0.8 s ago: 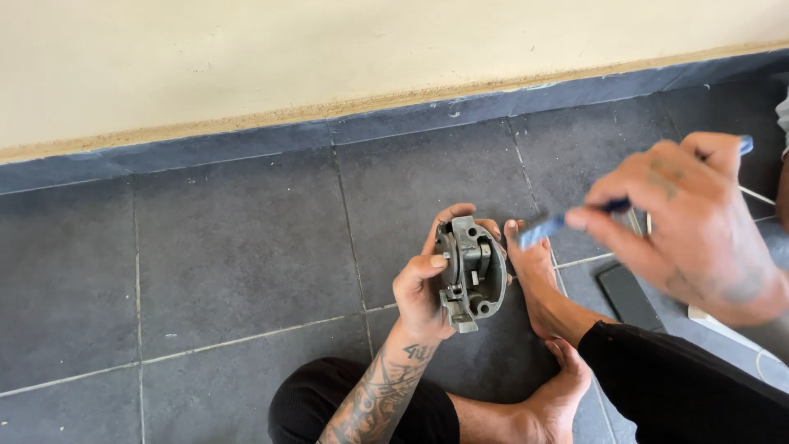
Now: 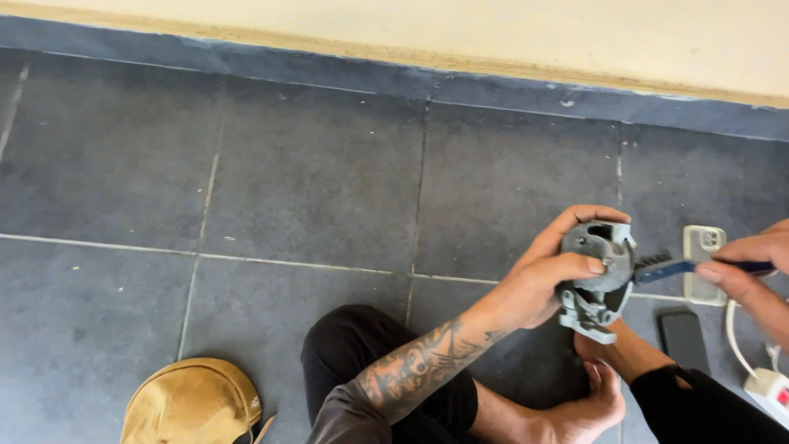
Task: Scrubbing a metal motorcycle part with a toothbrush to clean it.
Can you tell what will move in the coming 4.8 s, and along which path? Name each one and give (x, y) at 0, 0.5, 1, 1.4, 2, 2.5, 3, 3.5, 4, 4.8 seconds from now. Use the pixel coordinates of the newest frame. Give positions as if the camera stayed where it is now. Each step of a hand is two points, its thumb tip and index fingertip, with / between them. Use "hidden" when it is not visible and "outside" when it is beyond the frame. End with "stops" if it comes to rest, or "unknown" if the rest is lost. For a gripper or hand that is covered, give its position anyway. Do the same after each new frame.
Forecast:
grey metal motorcycle part: (597, 276) (590, 299) (591, 309) (586, 288) (567, 271) (581, 283) (581, 291) (579, 292) (575, 287) (593, 305)
blue toothbrush: (727, 265) (725, 275) (725, 288) (707, 268) (738, 252) (733, 245) (722, 259) (687, 274) (719, 267) (776, 274)
left hand: (599, 265)/(621, 222) (579, 270)/(637, 241) (583, 272)/(655, 258) (574, 255)/(633, 244) (554, 243)/(603, 223) (571, 249)/(623, 238) (574, 253)/(624, 264) (581, 259)/(621, 264) (577, 251)/(623, 262) (601, 270)/(633, 279)
right hand: (683, 279)/(687, 285) (696, 283)/(709, 271) (664, 300)/(688, 294) (631, 298)/(648, 295) (656, 273)/(670, 273) (645, 268)/(668, 268) (642, 268)/(659, 267) (632, 290)/(633, 288) (641, 282)/(648, 287) (706, 283)/(702, 284)

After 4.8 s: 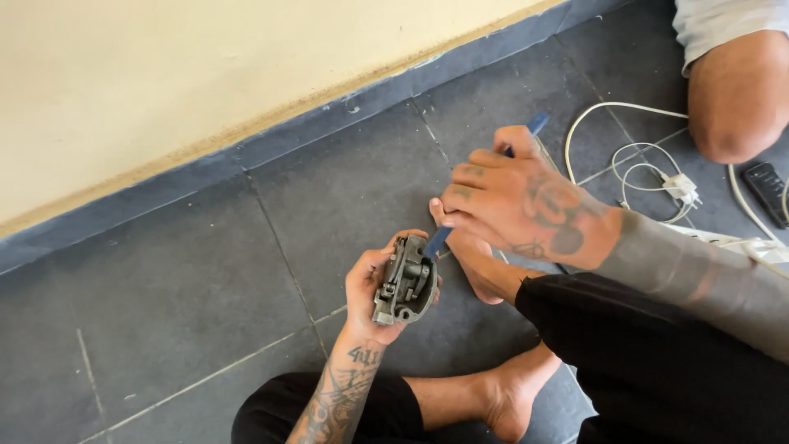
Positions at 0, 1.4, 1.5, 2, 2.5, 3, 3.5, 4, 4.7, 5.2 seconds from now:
grey metal motorcycle part: (404, 280) outside outside outside (383, 278) (417, 244) (400, 235) (407, 253) (412, 256) (418, 258)
blue toothbrush: (483, 186) outside outside (496, 417) (442, 223) (461, 186) (435, 224) (451, 223) stops
left hand: (390, 251)/(426, 240) outside outside (393, 443)/(422, 386) (362, 252)/(380, 234) (400, 222)/(416, 210) (380, 218)/(400, 207) (388, 231)/(409, 220) (395, 232)/(414, 230) (398, 234)/(421, 232)
right hand: (446, 221)/(450, 222) outside outside outside/(481, 427) (416, 231)/(425, 233) (448, 193)/(451, 196) (431, 223)/(416, 215) (445, 225)/(429, 216) stops

